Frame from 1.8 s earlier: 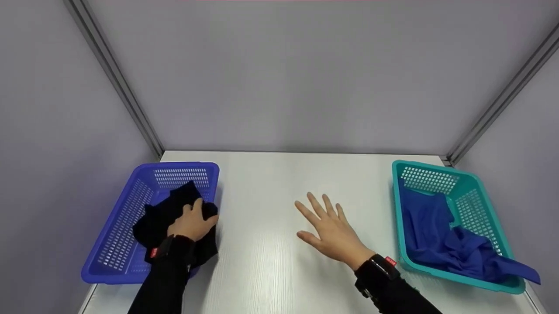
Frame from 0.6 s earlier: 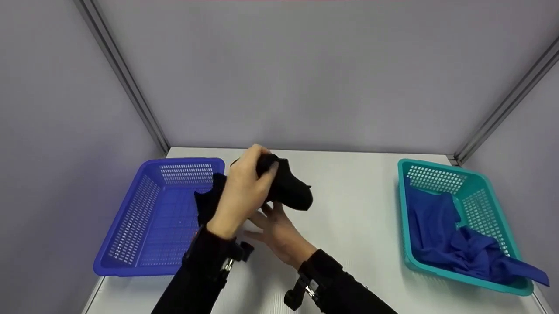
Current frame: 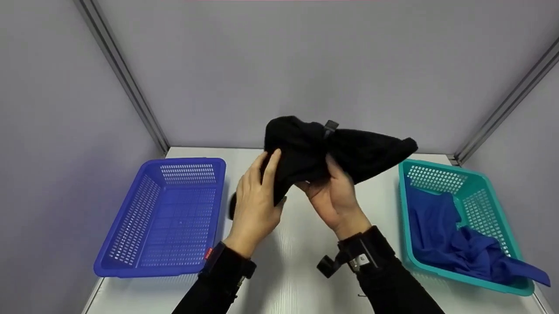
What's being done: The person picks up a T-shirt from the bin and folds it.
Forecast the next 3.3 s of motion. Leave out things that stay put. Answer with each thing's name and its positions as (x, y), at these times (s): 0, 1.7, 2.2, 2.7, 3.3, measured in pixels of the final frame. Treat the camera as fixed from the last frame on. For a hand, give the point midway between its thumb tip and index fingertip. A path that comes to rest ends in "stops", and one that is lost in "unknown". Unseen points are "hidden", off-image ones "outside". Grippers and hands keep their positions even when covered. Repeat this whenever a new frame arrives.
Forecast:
black T-shirt: (314, 155) (338, 232) (315, 221) (305, 237) hidden
left hand: (279, 175) (333, 223) (307, 200) (310, 201) unknown
right hand: (318, 146) (323, 246) (333, 225) (312, 229) unknown

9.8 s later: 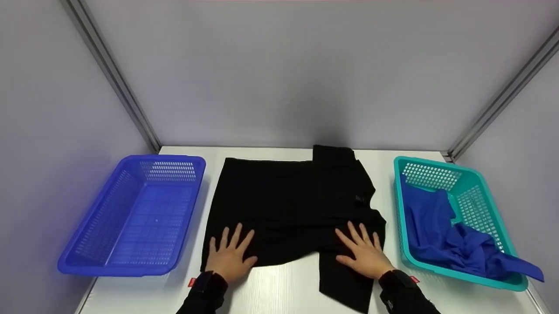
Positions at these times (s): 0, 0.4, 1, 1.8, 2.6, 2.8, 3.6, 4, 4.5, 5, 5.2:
black T-shirt: (297, 211) (296, 210) (296, 212) (298, 213) (300, 206) (302, 209) (305, 222) stops
left hand: (252, 245) (233, 256) (211, 252) (208, 251) (204, 245) (202, 246) (209, 239) (218, 227) (217, 224) (243, 235) (245, 239)
right hand: (336, 243) (344, 262) (366, 274) (377, 280) (402, 257) (405, 264) (390, 219) (380, 205) (378, 203) (353, 232) (344, 241)

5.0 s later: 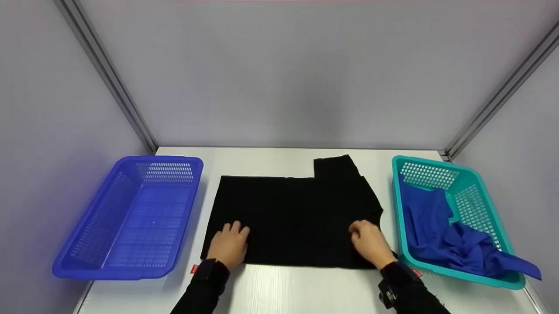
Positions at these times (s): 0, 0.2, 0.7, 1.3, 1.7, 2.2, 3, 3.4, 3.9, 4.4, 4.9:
black T-shirt: (301, 222) (301, 222) (301, 228) (302, 234) (301, 245) (301, 250) (304, 256) (304, 255) (303, 241) (303, 239) (301, 254)
left hand: (242, 236) (243, 240) (241, 243) (239, 244) (239, 240) (237, 245) (236, 247) (219, 229) (212, 205) (211, 202) (213, 221)
right hand: (352, 232) (343, 241) (346, 229) (347, 239) (348, 229) (346, 238) (356, 223) (361, 210) (368, 173) (365, 173) (364, 233)

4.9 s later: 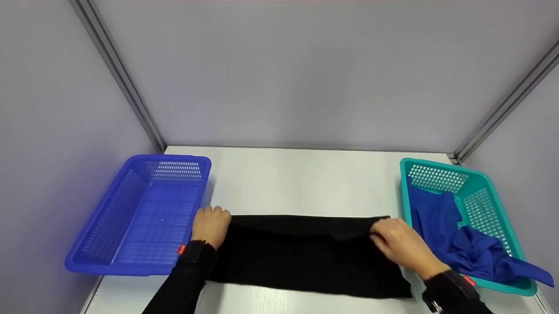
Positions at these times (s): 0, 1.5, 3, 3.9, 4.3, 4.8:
black T-shirt: (307, 255) (304, 236) (299, 205) (302, 215) stops
left hand: (220, 220) (262, 255) (294, 239) (285, 278) (277, 272) (273, 278)
right hand: (371, 235) (342, 242) (316, 244) (321, 269) (326, 274) (328, 272)

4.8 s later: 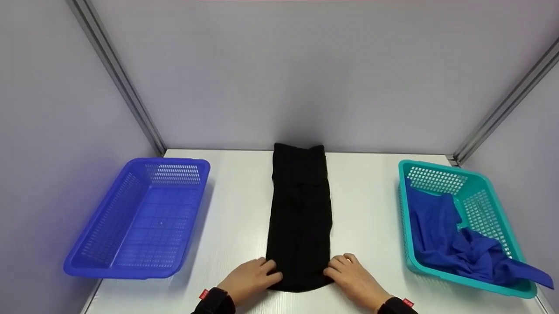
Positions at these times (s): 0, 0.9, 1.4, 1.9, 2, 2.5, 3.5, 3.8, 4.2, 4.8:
black T-shirt: (300, 218) (301, 213) (302, 218) (303, 236) (302, 236) (301, 234) (301, 235) (301, 236) (300, 236) (299, 224)
left hand: (272, 281) (273, 259) (275, 256) (274, 238) (273, 233) (270, 231) (283, 275) (275, 285) (266, 285) (266, 256)
right hand: (327, 275) (335, 259) (348, 254) (336, 239) (334, 235) (333, 233) (321, 271) (330, 282) (333, 288) (342, 252)

